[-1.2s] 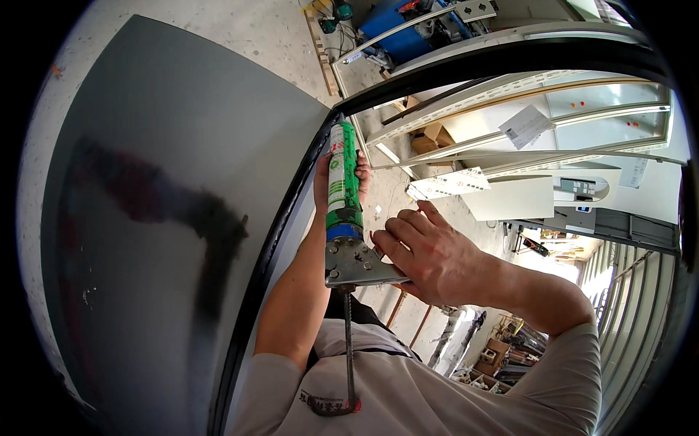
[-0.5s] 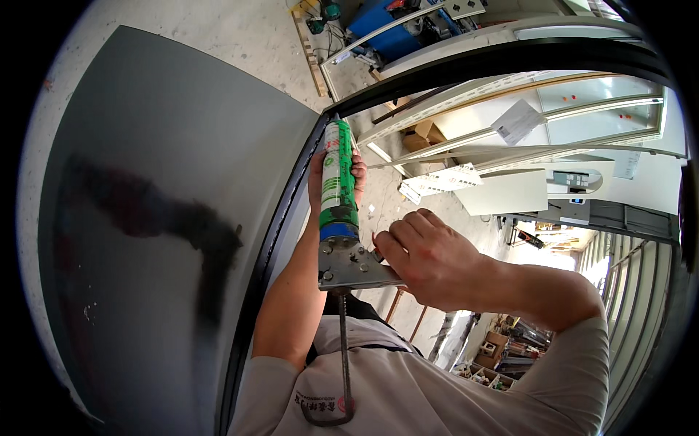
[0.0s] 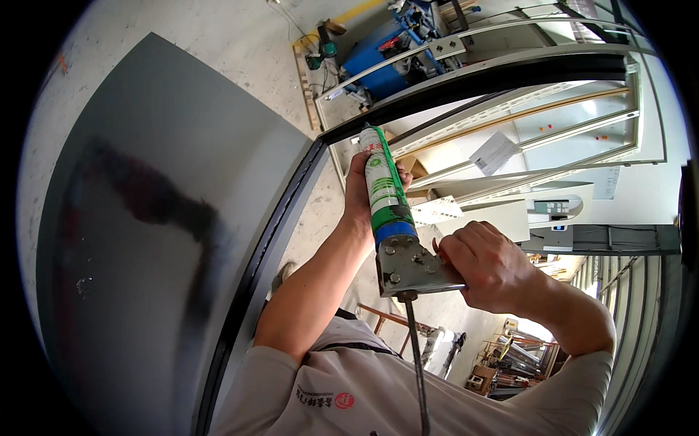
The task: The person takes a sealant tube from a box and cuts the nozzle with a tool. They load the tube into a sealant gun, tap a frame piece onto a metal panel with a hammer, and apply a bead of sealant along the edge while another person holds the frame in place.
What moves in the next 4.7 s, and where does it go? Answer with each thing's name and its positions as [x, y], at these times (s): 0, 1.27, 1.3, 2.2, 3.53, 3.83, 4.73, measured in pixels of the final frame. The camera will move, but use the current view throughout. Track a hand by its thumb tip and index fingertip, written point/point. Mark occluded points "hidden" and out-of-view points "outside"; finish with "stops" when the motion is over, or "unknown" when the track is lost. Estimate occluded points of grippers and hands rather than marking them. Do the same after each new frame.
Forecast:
caulking gun with green and white sealant tube: [391, 214] [629, 218] [632, 218] hidden [526, 166] [510, 138] [397, 27]
left hand: [371, 151]/[390, 159] [590, 107]/[612, 131] [595, 105]/[617, 130] unknown
right hand: [450, 265]/[448, 249] [647, 295]/[657, 289] [649, 295]/[660, 288] unknown

